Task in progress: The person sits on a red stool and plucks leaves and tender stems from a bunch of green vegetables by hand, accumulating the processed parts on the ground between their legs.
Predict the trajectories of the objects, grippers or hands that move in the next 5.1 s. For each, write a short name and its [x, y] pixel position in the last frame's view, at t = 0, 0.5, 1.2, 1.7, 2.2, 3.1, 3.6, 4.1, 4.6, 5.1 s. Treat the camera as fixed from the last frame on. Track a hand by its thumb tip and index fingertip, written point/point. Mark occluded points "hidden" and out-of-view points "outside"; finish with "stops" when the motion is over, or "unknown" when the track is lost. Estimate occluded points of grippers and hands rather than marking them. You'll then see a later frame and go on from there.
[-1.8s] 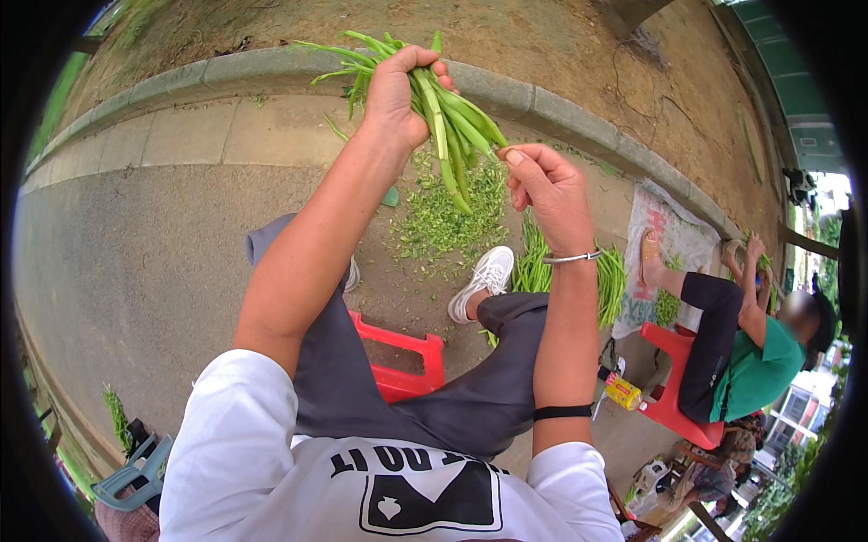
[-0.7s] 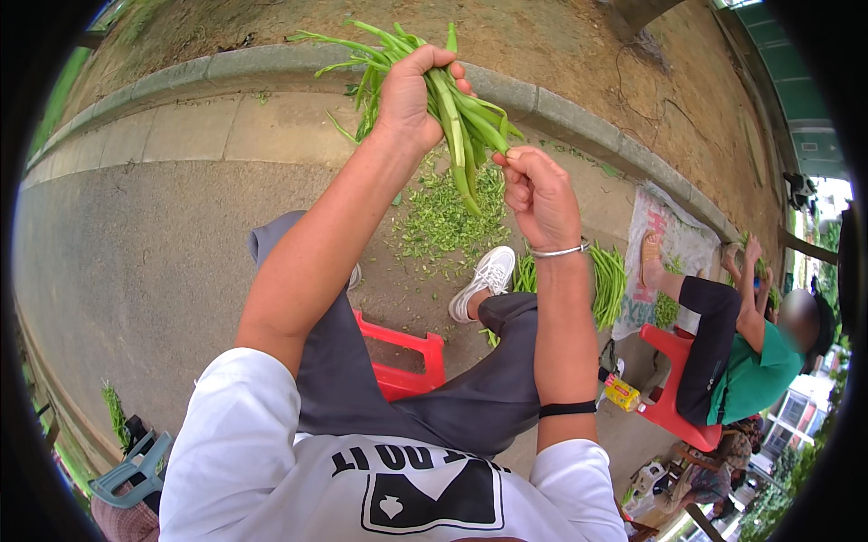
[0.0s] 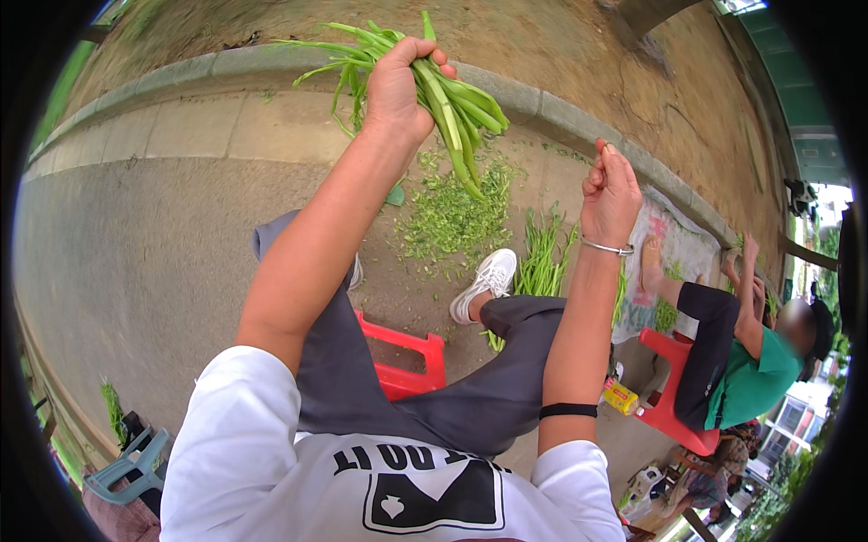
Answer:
bunch of green vegetable stems: [422, 81] [437, 87] [456, 96] [462, 98] [440, 89] [446, 96] [431, 82] [432, 81] [420, 72] [409, 63]
left hand: [428, 42]/[428, 50] [448, 56]/[448, 59] [480, 75]/[478, 79] [478, 72]/[479, 76] [453, 57]/[454, 62] [467, 65]/[464, 68] [444, 38]/[443, 45] [447, 31]/[456, 37] unknown
right hand: [603, 147]/[595, 143] [503, 200]/[507, 178] [506, 167]/[506, 165] [561, 140]/[557, 139] [547, 163]/[541, 152] [516, 224]/[509, 230] [506, 250]/[502, 237] [528, 175]/[515, 172] [487, 203]/[480, 204] [567, 151]/[558, 151]

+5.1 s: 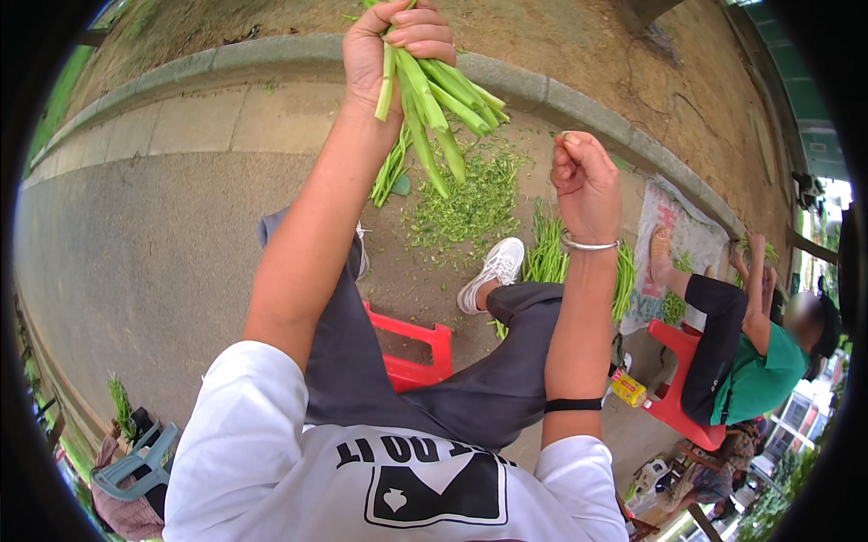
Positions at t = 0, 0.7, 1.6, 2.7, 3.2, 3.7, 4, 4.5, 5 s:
bunch of green vegetable stems: [407, 47] [419, 60] [452, 67] [470, 108] [516, 123] [517, 121] [534, 129] [577, 143] [563, 140]
left hand: outside/[410, 4] [421, 21]/[420, 29] [447, 29]/[447, 38] [516, 111]/[510, 105] [553, 130]/[550, 128] [550, 141]/[529, 124] [557, 162]/[541, 136] [513, 142]/[507, 136] [524, 129]/[519, 114]
right hand: [574, 136]/[565, 136] [502, 161]/[501, 154] [575, 123]/[567, 119] [561, 129]/[543, 129] [491, 166]/[523, 97] [505, 147]/[504, 129] [524, 143]/[534, 127] [551, 146]/[551, 152] [546, 146]/[535, 147]

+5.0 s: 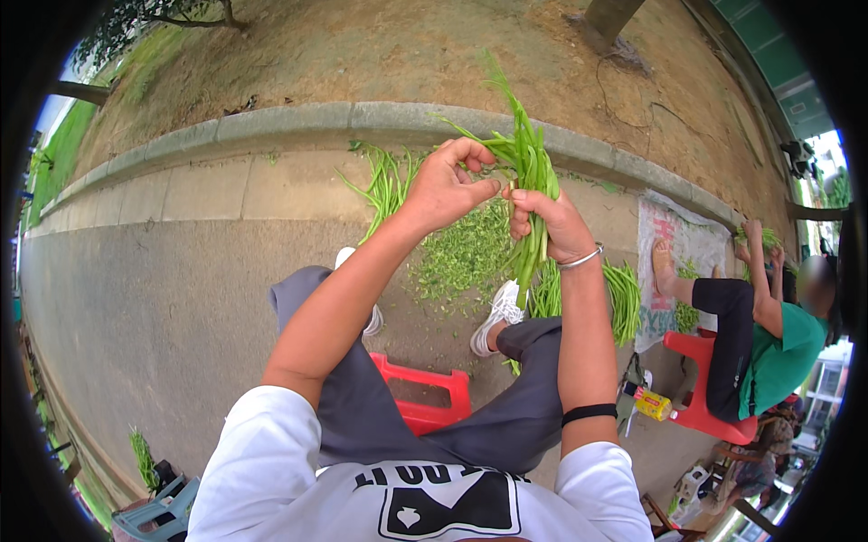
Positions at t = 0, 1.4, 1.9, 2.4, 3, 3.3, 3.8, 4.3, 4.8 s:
bunch of green vegetable stems: [534, 184] [539, 179] [548, 169] [572, 175] [532, 177] [551, 169] [592, 172] [554, 173] [579, 177]
left hand: [500, 181]/[495, 168] [488, 181]/[486, 190] [492, 181]/[488, 182] [484, 177]/[484, 177] [485, 188]/[478, 185] [483, 186]/[474, 184] [476, 190]/[476, 193] [500, 182]/[502, 184] [508, 204]/[512, 210]
right hand: [519, 194]/[511, 196] [509, 189]/[514, 179] [518, 176]/[523, 172] [546, 180]/[544, 170] [505, 191]/[508, 181] [521, 181]/[525, 175] [566, 170]/[572, 169] [526, 177]/[525, 169] [563, 160]/[559, 157]

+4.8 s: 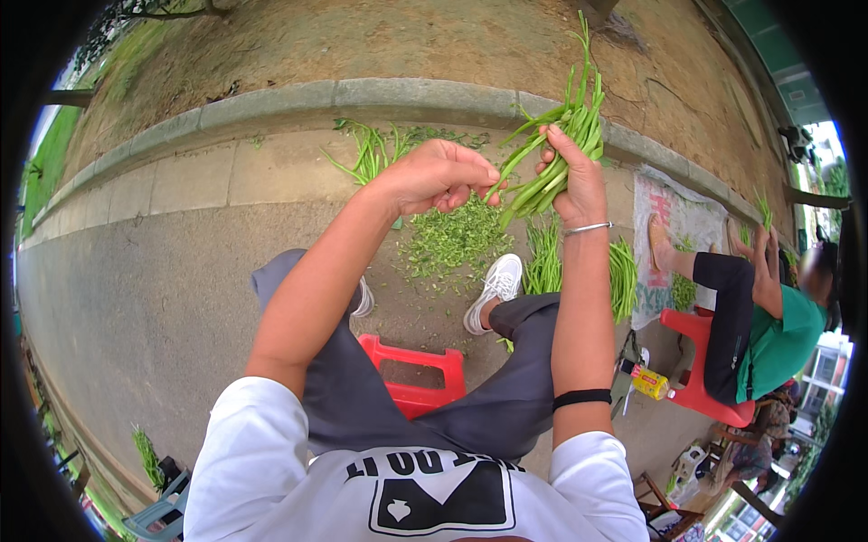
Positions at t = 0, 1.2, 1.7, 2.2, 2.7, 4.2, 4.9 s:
bunch of green vegetable stems: [570, 146] [586, 137] [570, 143] [530, 156] [535, 157] [538, 151] [554, 163]
left hand: [493, 175]/[498, 181] [453, 140]/[451, 146] [476, 151]/[471, 142] [453, 121]/[458, 107] [453, 132]/[457, 123] [450, 116]/[451, 117] [438, 112]/[439, 89]
right hand: [552, 129]/[548, 126] [574, 123]/[575, 121] [549, 143]/[548, 137] [502, 178]/[506, 173] [505, 176]/[508, 170] [512, 170]/[513, 153] [529, 184]/[535, 179]

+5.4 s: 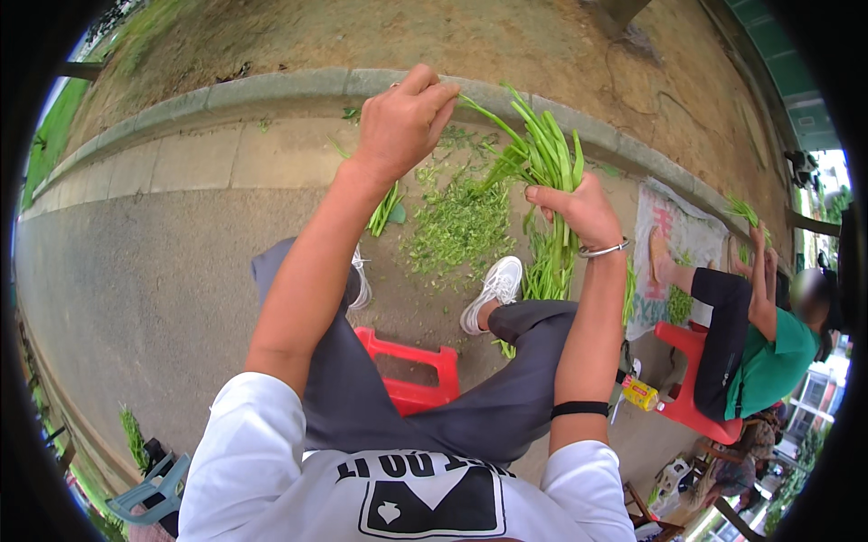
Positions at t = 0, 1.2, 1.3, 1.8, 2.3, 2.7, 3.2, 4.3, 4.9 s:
bunch of green vegetable stems: [557, 173] [544, 168] [540, 169] [552, 167] [544, 168] [547, 172] [561, 169] [557, 164] [560, 152]
left hand: [451, 101]/[452, 95] [447, 102]/[446, 96] [444, 103]/[442, 100] [423, 85]/[421, 87] [448, 103]/[451, 93] [442, 111]/[444, 107] [415, 65]/[414, 66] [476, 135]/[474, 131] [479, 106]/[479, 112]
right hand: [532, 194]/[536, 188] [517, 186]/[521, 179] [513, 189]/[517, 182] [524, 182]/[528, 179] [519, 188]/[523, 184] [519, 190]/[523, 185] [533, 182]/[536, 172] [532, 172]/[531, 161] [543, 157]/[532, 142]

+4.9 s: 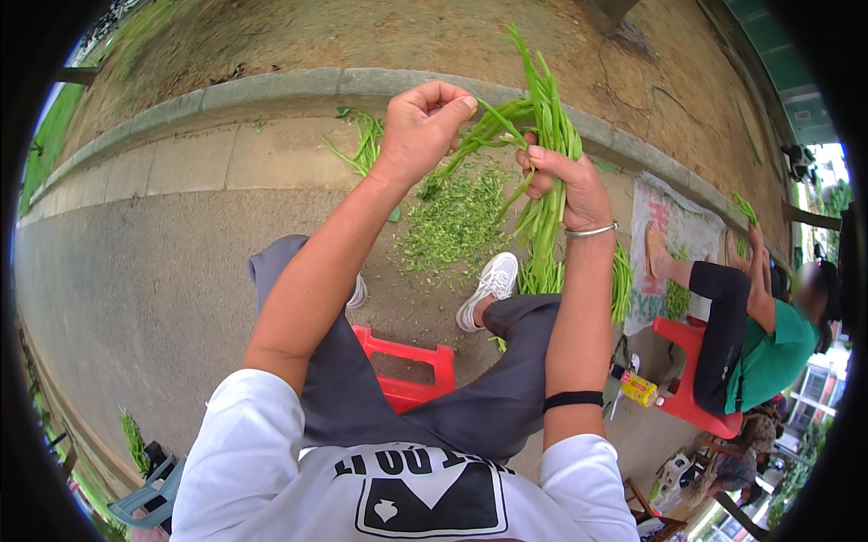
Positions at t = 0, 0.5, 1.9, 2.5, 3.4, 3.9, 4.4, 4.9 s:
bunch of green vegetable stems: [553, 145] [545, 143] [533, 159] [560, 150] [539, 150] [546, 148] [536, 147] [562, 143]
left hand: [472, 100]/[472, 106] [462, 98]/[459, 99] [479, 137]/[477, 135] [460, 96]/[458, 90] [492, 146]/[490, 138] [483, 144]/[486, 127] [480, 142]/[482, 137] [438, 84]/[438, 86]
right hand: [536, 149]/[525, 135] [524, 149]/[517, 134] [504, 177]/[508, 170] [544, 158]/[537, 143] [504, 165]/[509, 148] [512, 157]/[518, 141] [500, 158]/[508, 146] [534, 150]/[535, 133]

